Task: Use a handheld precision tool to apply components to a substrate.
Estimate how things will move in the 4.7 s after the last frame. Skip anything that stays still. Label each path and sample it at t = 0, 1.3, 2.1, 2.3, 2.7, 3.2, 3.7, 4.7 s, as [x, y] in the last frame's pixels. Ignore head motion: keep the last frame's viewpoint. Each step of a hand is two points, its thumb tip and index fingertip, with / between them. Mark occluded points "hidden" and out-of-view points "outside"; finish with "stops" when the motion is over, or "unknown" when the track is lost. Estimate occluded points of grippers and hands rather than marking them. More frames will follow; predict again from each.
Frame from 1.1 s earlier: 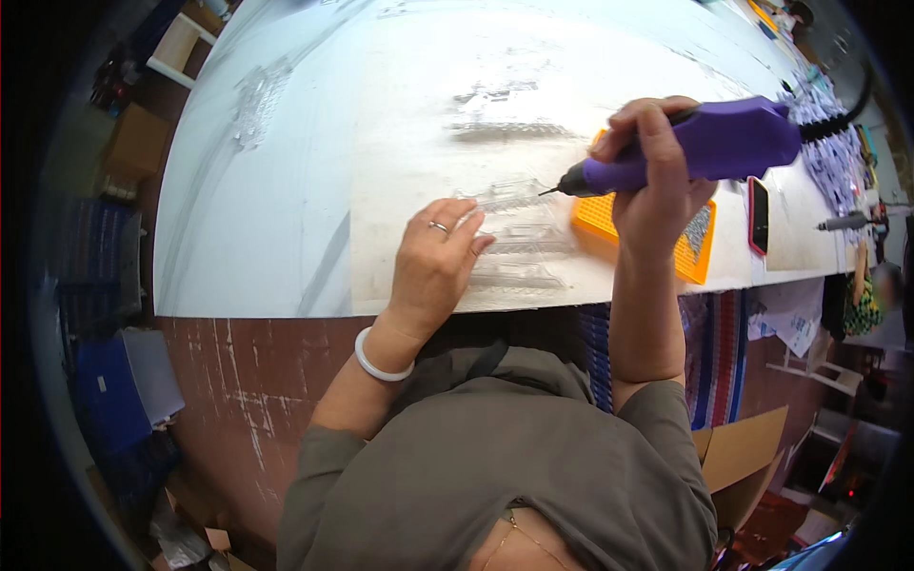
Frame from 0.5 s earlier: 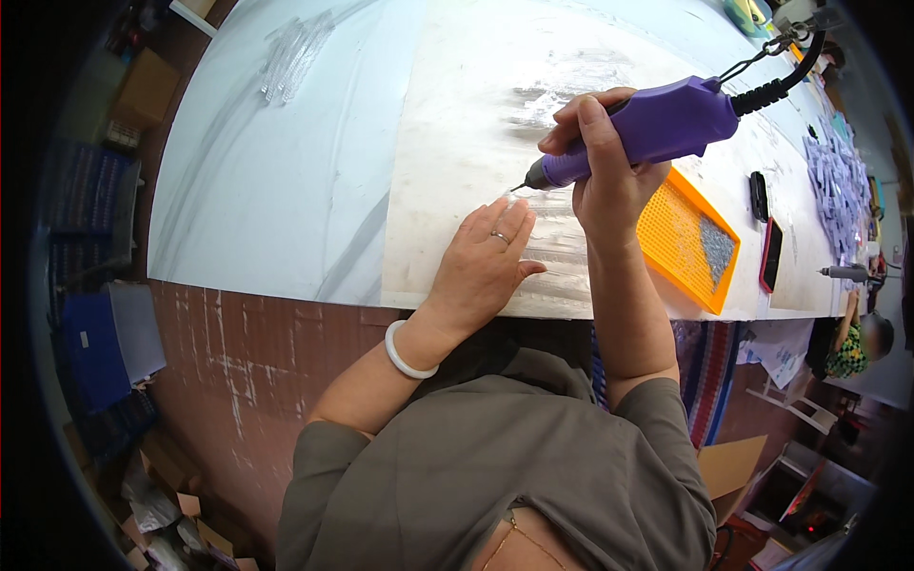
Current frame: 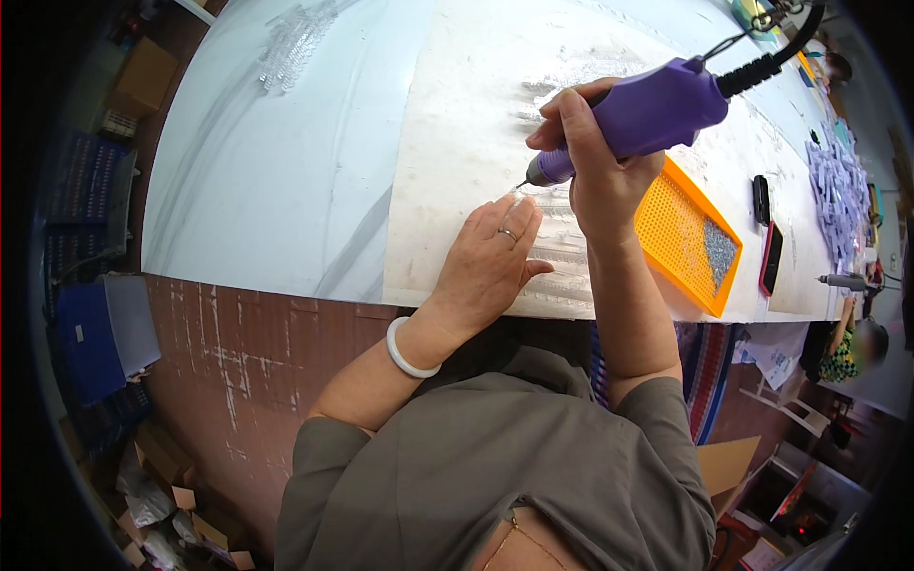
purple electric screwdriver: [636, 120] [714, 146] [795, 318] [796, 305] [784, 291] [778, 290] [776, 287] [748, 235]
clear plastic strip: [551, 207] [567, 203] [596, 114] [595, 113] hidden hidden hidden hidden
clear plastic strip: [560, 254] [560, 254] [560, 254] [560, 254] [569, 234] [568, 223] [581, 238] [588, 240]
left hand: [543, 268]/[539, 212] [543, 259]/[542, 212] [568, 115]/[575, 95] [565, 103]/[566, 82] [537, 244]/[552, 226] [522, 222]/[552, 214] [536, 246]/[563, 235] [544, 258]/[569, 241]
right hand: [570, 103]/[572, 96] [666, 108]/[664, 106] [785, 284]/[784, 286] [785, 273]/[784, 271] [765, 259]/[766, 260] [759, 258]/[758, 258] [760, 257]/[760, 256] [712, 204]/[711, 200]

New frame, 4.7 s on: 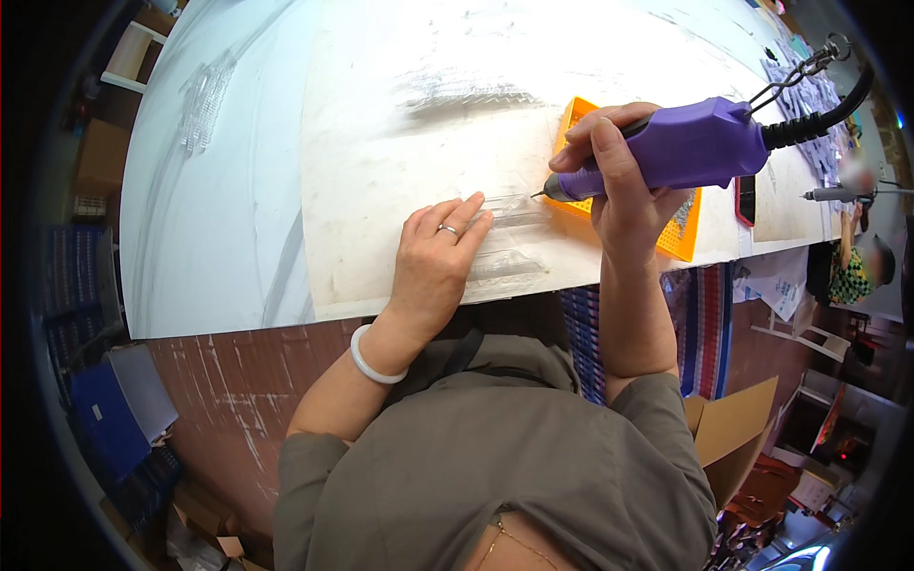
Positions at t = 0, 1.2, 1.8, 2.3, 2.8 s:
purple electric screwdriver: [664, 151] [708, 160] [751, 211] [746, 213] [742, 210]
right hand: [602, 127]/[600, 123] [633, 130]/[630, 115] [727, 177]/[724, 178] [719, 178]/[717, 180] [705, 179]/[707, 178]

